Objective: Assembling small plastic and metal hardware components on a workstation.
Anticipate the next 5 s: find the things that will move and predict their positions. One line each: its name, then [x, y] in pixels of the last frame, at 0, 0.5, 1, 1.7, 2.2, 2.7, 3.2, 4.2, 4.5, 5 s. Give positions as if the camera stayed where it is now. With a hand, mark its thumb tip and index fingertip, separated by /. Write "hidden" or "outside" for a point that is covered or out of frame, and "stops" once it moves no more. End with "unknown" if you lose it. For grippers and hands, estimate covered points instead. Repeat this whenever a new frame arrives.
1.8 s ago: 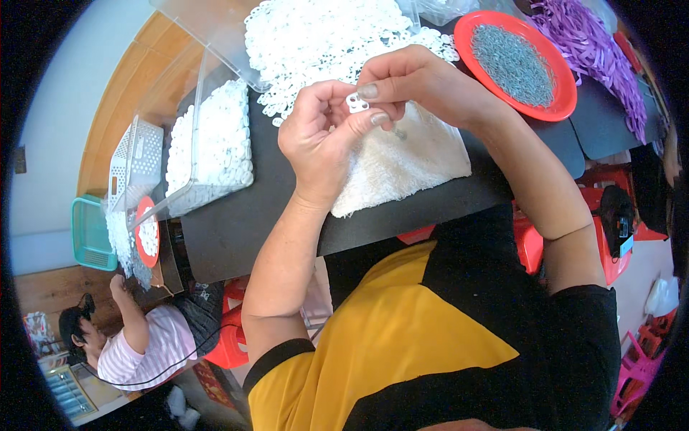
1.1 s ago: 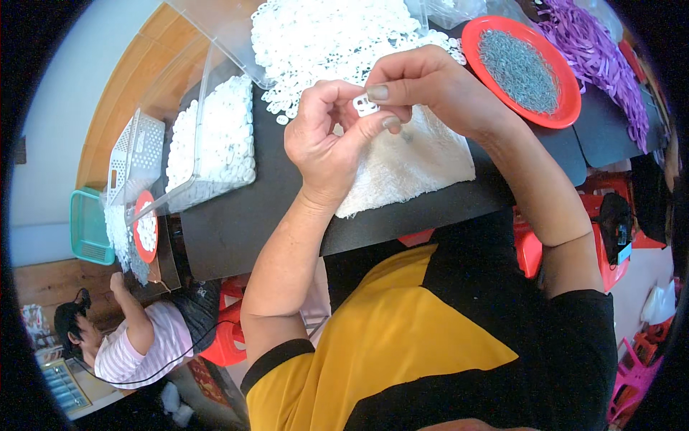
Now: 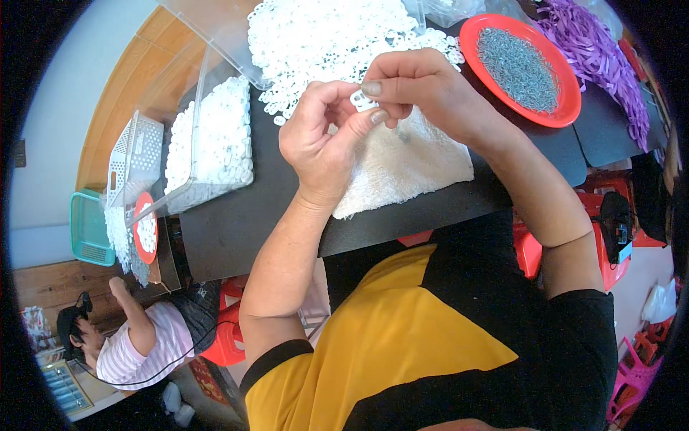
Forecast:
white plastic buckle: [363, 100] [362, 106] [362, 109] [273, 97] hidden hidden hidden hidden hidden hidden
left hand: [375, 110]/[354, 89] [381, 112]/[359, 99] [379, 114]/[361, 103] [282, 103]/[254, 83] [326, 94]/[327, 81] [369, 69]/[370, 80] [358, 68]/[362, 87] [361, 75]/[356, 68] [367, 77]/[365, 71] [364, 81]/[368, 73]
right hand: [369, 89]/[372, 103] [369, 97]/[374, 112] [370, 99]/[382, 116] [387, 54]/[384, 68] [379, 49]/[380, 52] [390, 55]/[387, 56] [380, 81]/[379, 76] [388, 68]/[387, 71] [388, 61]/[384, 66] [383, 74]/[381, 72]

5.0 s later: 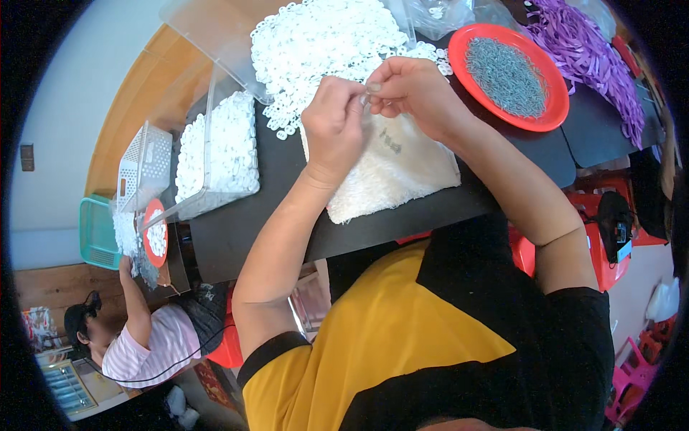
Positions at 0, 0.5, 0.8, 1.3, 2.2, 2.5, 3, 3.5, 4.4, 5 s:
left hand: [359, 97]/[361, 90] [352, 99]/[356, 100] [352, 102]/[355, 105] [352, 105]/[355, 108] [357, 106]/[357, 109] [356, 107]/[358, 112] [350, 97]/[362, 113] [357, 107]/[364, 112] [335, 98]/[340, 100] [336, 98]/[341, 101]
right hand: [376, 90]/[374, 88] [368, 93]/[364, 92] [366, 99]/[367, 93] [366, 101]/[368, 97] [371, 100]/[369, 94] [372, 104]/[368, 102] [370, 97]/[366, 91] [366, 106]/[362, 100] [375, 59]/[375, 57] [392, 101]/[391, 95]

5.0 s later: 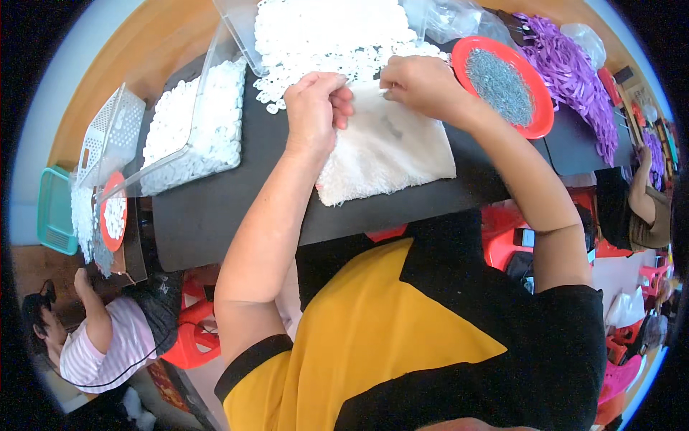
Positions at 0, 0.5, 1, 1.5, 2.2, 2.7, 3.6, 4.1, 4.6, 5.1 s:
white plastic buckle: hidden hidden [360, 81] [363, 82] [375, 89] [370, 91] hidden hidden hidden hidden
left hand: [340, 78]/[344, 83] [352, 80]/[354, 84] [356, 83]/[357, 86] [359, 86]/[360, 88] [384, 97]/[373, 79] [385, 96]/[369, 84] [210, 69]/[202, 56] [373, 120]/[369, 113] [361, 88]/[364, 96] [350, 75]/[349, 69]
right hand: [392, 93]/[391, 87] [377, 60]/[380, 70] [375, 70]/[376, 82] [372, 79]/[373, 88] [383, 80]/[391, 98] [380, 83]/[384, 103] [401, 78]/[398, 79] [395, 71]/[391, 71] [381, 93]/[373, 87] [376, 96]/[381, 94]

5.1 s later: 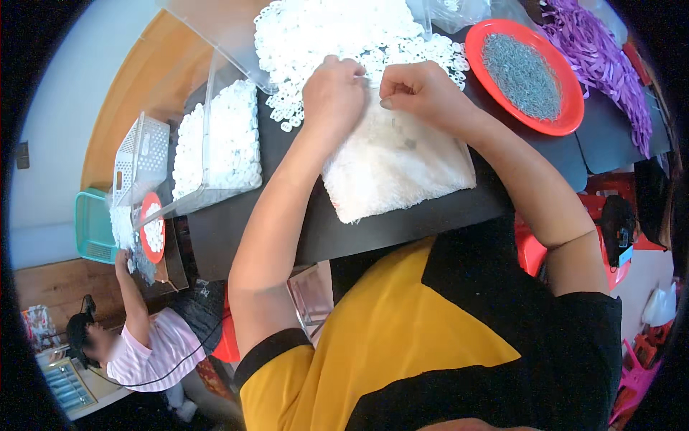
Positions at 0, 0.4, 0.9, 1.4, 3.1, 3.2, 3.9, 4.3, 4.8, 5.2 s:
white plastic buckle: hidden hidden hidden [381, 85] [366, 91] [367, 91] [367, 94] [366, 91] [373, 95] hidden
left hand: [359, 80]/[358, 73] [366, 81]/[359, 78] [377, 83]/[366, 80] [383, 85]/[376, 84] [359, 89]/[362, 94] [360, 90]/[362, 95] [363, 94]/[366, 100] [362, 92]/[365, 97] [371, 101]/[372, 104] [359, 95]/[363, 101]
right hand: [387, 102]/[392, 99] [390, 88]/[392, 87] [392, 82]/[393, 83] [387, 82]/[382, 83] [380, 85]/[380, 87] [379, 86]/[379, 88] [379, 96]/[376, 95] [379, 92]/[378, 87] [388, 100]/[384, 95] [387, 84]/[383, 89]

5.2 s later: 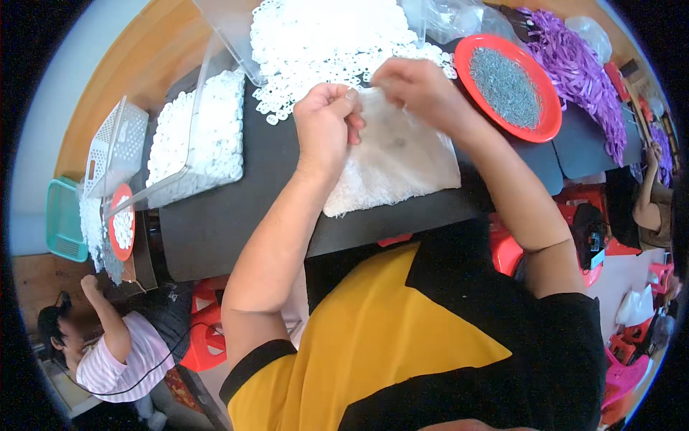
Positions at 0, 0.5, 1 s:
left hand: [352, 92]/[355, 98] [335, 79]/[339, 82] [341, 81]/[344, 84]
right hand: [382, 84]/[376, 88] [375, 57]/[375, 54] [388, 73]/[384, 71]

